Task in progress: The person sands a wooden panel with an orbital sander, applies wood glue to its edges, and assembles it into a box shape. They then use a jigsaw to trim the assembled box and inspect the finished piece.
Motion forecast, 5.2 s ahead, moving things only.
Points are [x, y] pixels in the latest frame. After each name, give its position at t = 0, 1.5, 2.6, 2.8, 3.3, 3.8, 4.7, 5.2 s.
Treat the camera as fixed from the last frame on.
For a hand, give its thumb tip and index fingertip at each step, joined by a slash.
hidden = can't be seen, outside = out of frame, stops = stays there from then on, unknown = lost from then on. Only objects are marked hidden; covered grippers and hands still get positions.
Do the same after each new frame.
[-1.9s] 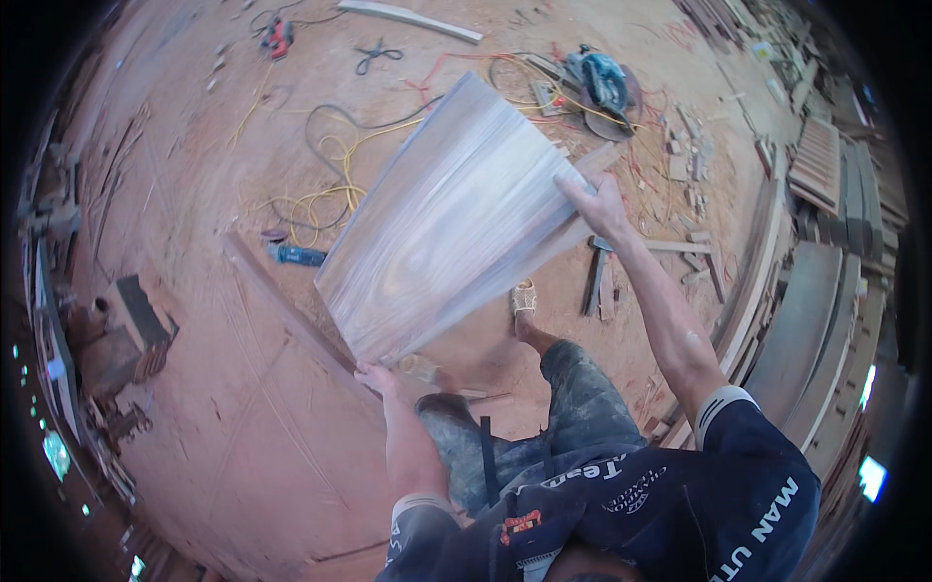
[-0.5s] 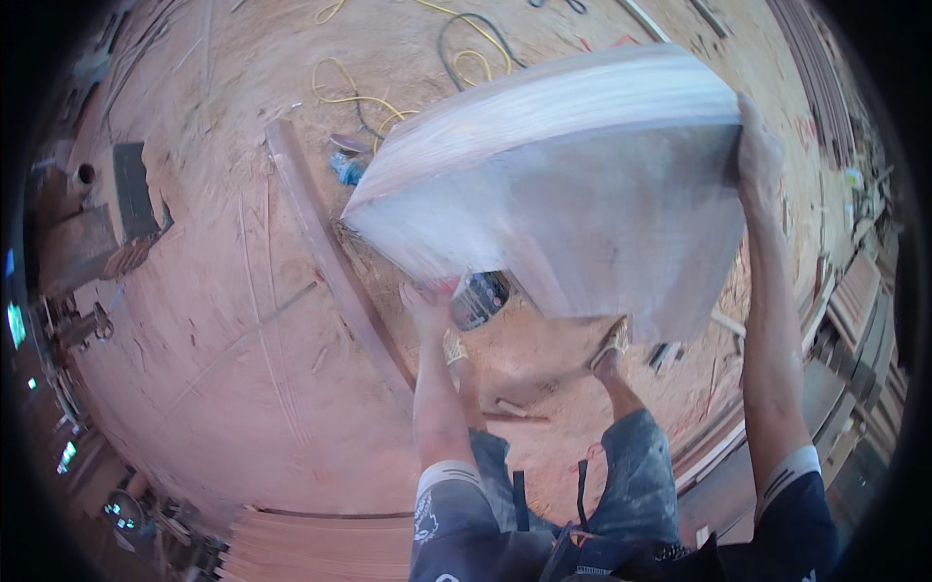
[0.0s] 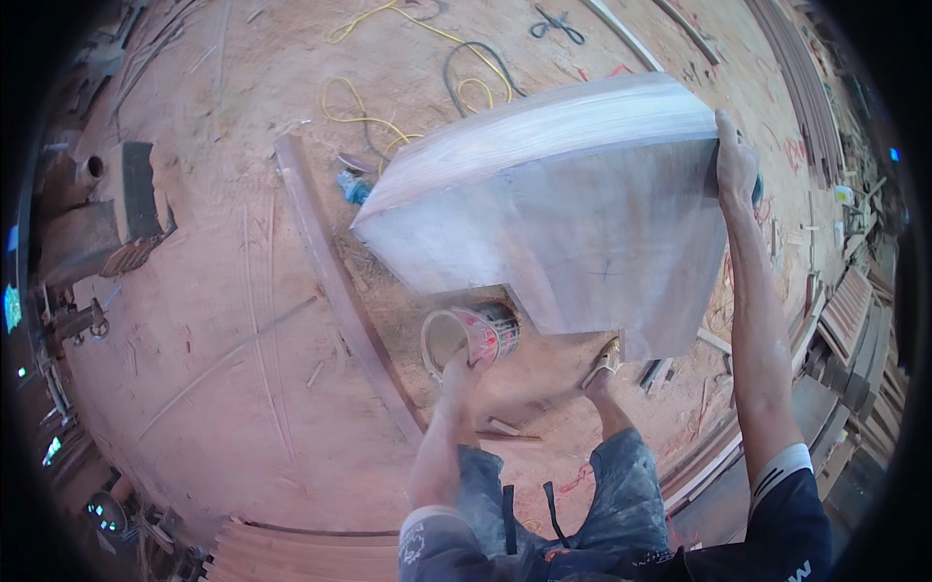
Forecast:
stepped wooden box: [561, 218] [540, 247] [521, 278] [518, 281] [533, 337] [547, 425] [498, 446] [484, 405]
small pink-labelled bucket: [469, 336] [303, 366] stops
left hand: [480, 361]/[472, 347] [397, 282]/[416, 280] [400, 323]/[417, 315] [398, 333]/[414, 325] [451, 417]/[465, 403] [416, 479]/[432, 464] [363, 467]/[381, 456] [332, 409]/[350, 399]
right hand: [720, 111]/[722, 144] [735, 170]/[724, 180] [734, 328]/[720, 307] [746, 281]/[731, 273] [747, 215]/[729, 216] [815, 338]/[791, 315] [718, 356]/[694, 356] [617, 253]/[614, 251]

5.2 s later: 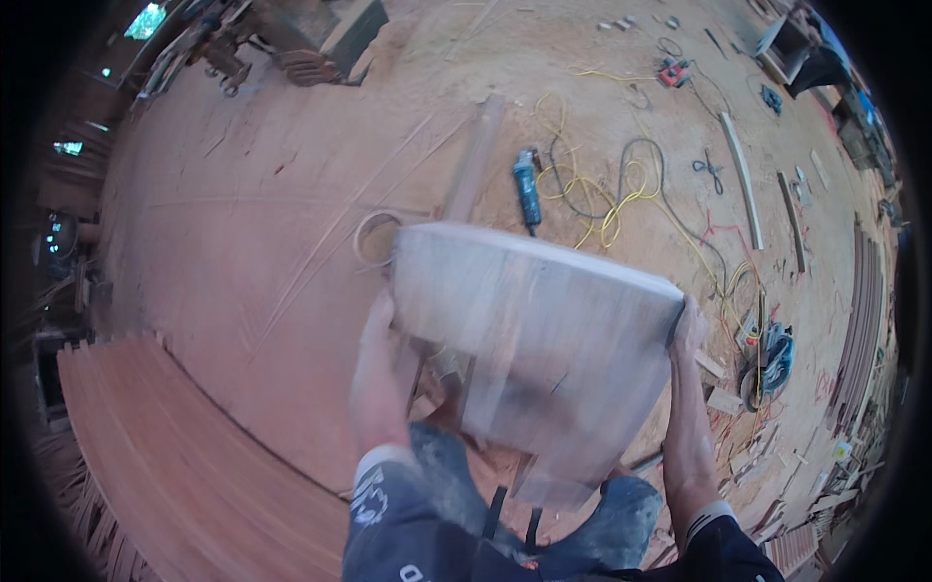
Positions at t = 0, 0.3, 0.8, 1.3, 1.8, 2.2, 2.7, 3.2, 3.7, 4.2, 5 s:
stepped wooden box: [539, 349] [542, 341] [554, 326] [573, 321] [597, 359] [561, 349] [574, 336] [572, 327] stops
left hand: [387, 285]/[400, 296] [399, 282]/[403, 310] [430, 258]/[427, 278] [446, 280]/[418, 274] [580, 329]/[551, 299] [568, 330]/[540, 294] [587, 340]/[569, 325] [527, 572]/[518, 563] outside [647, 539]/[637, 535] [747, 406]/[728, 413]
right hand: [692, 295]/[684, 305] [688, 281]/[683, 292] [673, 259]/[670, 270] [633, 422]/[634, 429] [636, 452]/[624, 456] [646, 507]/[645, 505] [635, 522]/[635, 518] [616, 528]/[620, 515] [644, 498]/[638, 488] [786, 386]/[781, 391] [770, 279]/[770, 278]

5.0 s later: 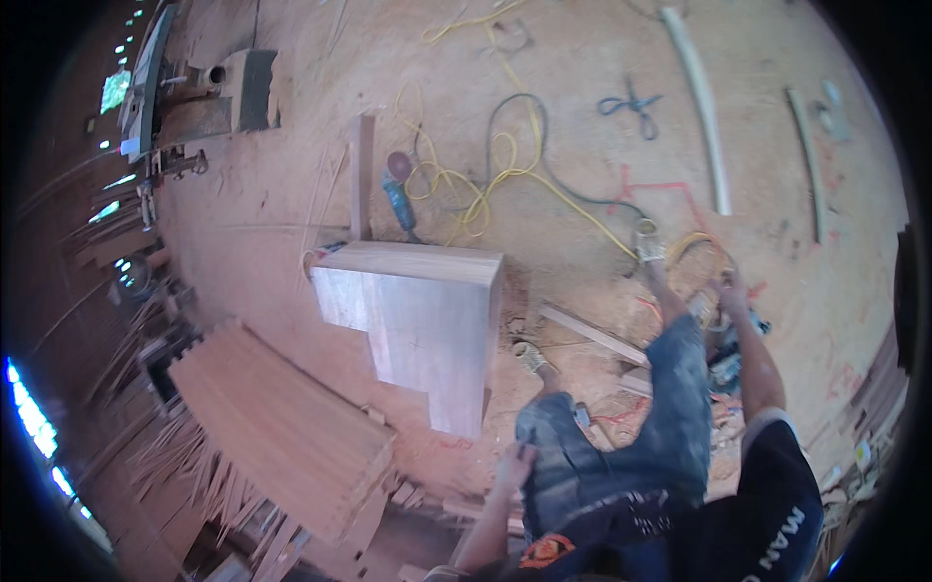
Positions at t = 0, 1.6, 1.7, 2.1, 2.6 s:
long pale wooden strip: [702, 109] [586, 351] [579, 360] [574, 363] [558, 359]
left hand: [529, 448]/[521, 441] [547, 421]/[535, 406] [540, 434]/[527, 421] [537, 428]/[524, 420] [534, 408]/[520, 401]
right hand: [711, 278]/[725, 271] [571, 382]/[577, 370] [551, 372]/[558, 359] [481, 345]/[498, 339] [468, 343]/[471, 342]

